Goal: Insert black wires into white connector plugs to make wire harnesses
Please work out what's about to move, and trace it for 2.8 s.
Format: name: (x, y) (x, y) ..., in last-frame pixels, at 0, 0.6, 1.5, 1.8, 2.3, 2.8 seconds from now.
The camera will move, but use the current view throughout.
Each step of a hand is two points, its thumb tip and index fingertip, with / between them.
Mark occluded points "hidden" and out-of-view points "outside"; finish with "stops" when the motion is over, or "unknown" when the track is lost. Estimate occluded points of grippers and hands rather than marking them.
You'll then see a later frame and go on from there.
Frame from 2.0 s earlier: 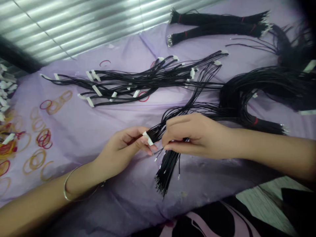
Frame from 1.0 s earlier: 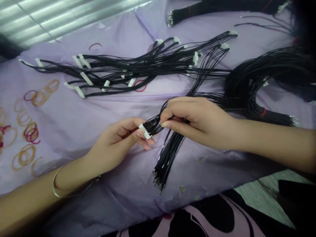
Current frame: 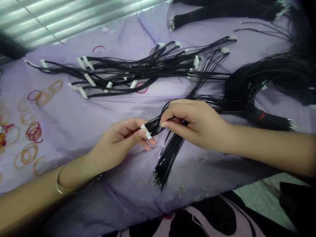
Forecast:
small bunch of metal-tipped black wires: (178, 120) (173, 128) (174, 120) (173, 120) (174, 120) (174, 126)
left hand: (150, 131)/(155, 134) (153, 132)/(158, 137) (153, 134)/(157, 136) (154, 135)/(157, 136) (154, 135)/(157, 137) (154, 134)/(159, 140)
right hand: (164, 125)/(164, 125) (160, 130)/(157, 132) (159, 126)/(159, 128) (160, 126)/(159, 127) (160, 127)/(158, 128) (163, 132)/(162, 131)

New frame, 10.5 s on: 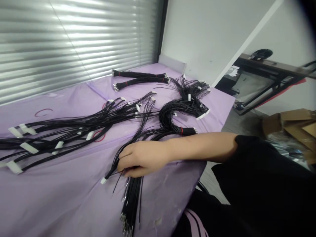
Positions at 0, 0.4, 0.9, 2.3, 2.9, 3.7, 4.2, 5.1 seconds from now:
white connector plug with black wires: (104, 180) (104, 180) (104, 180) (111, 190) (112, 189) (103, 181) (107, 185) (107, 185)
small bunch of metal-tipped black wires: (128, 168) (130, 169) (132, 169) (136, 165) (136, 168) (128, 173) (137, 158) (137, 154)
right hand: (126, 176)/(120, 174) (126, 177)/(121, 175) (125, 180)/(122, 178) (122, 171)/(123, 174) (122, 173)/(123, 177) (133, 187)/(135, 187) (129, 167)/(129, 169) (130, 163)/(132, 164)

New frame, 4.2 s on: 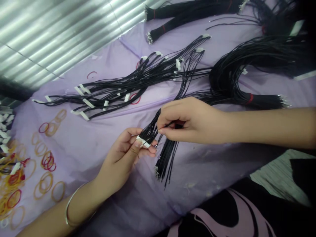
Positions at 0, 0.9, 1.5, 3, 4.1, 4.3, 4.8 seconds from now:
small bunch of metal-tipped black wires: (174, 124) (175, 120) (176, 120) (167, 134) (173, 129) (174, 120) (172, 120)
left hand: (142, 141)/(146, 134) (143, 141)/(146, 135) (141, 142)/(146, 136) (148, 143)/(151, 139) (139, 136)/(141, 131) (138, 138)/(143, 133) (139, 140)/(144, 135)
right hand: (165, 131)/(165, 133) (166, 128)/(169, 130) (165, 128)/(168, 129) (156, 142)/(158, 144) (162, 136)/(162, 138) (163, 129)/(161, 130) (160, 127)/(158, 128)

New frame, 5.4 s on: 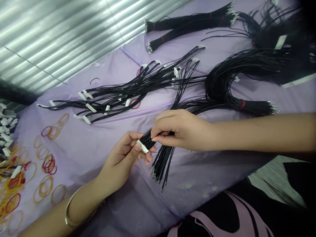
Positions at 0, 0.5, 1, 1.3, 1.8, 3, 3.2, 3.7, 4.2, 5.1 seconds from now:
white connector plug with black wires: (143, 146) (144, 145) (134, 135) (133, 136) (134, 137) (142, 143) (142, 143) (142, 144) (143, 144) (129, 133)
small bunch of metal-tipped black wires: (167, 133) (166, 135) (159, 132) (157, 137) (164, 122) (170, 130) (169, 129) (169, 130) (170, 131) (158, 144)
left hand: (140, 144)/(147, 140) (142, 142)/(147, 138) (135, 133)/(138, 128) (133, 133)/(137, 130) (136, 133)/(137, 131) (141, 142)/(142, 137) (140, 142)/(142, 138) (141, 142)/(143, 138) (141, 142)/(143, 138) (132, 131)/(132, 127)
right hand: (157, 138)/(155, 138) (155, 140)/(151, 138) (159, 128)/(156, 130) (157, 137)/(150, 132) (156, 125)/(154, 121) (156, 134)/(152, 135) (156, 135)/(151, 136) (157, 134)/(154, 136) (158, 135)/(155, 137) (157, 145)/(152, 142)

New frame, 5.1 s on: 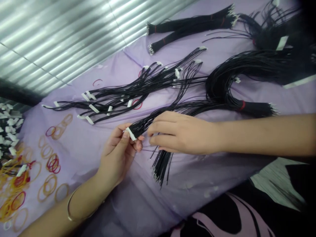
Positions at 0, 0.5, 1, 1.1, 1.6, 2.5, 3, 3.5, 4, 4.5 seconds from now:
white connector plug with black wires: (131, 134) (133, 135) (135, 138) (136, 140) (138, 140) (138, 140) (139, 140) stops
small bunch of metal-tipped black wires: (159, 144) (172, 148) (171, 127) (172, 123) stops
left hand: (134, 132)/(134, 128) (135, 132)/(136, 129) (135, 136)/(137, 131) (134, 137)/(138, 132) (135, 139)/(140, 133) (136, 139)/(141, 134) (136, 139)/(141, 134) stops
right hand: (158, 145)/(153, 142) (172, 150)/(172, 150) (162, 134)/(163, 134) (161, 131)/(161, 131) (166, 127)/(165, 130) (164, 128)/(165, 131) (162, 129)/(162, 131) (164, 129)/(165, 133) stops

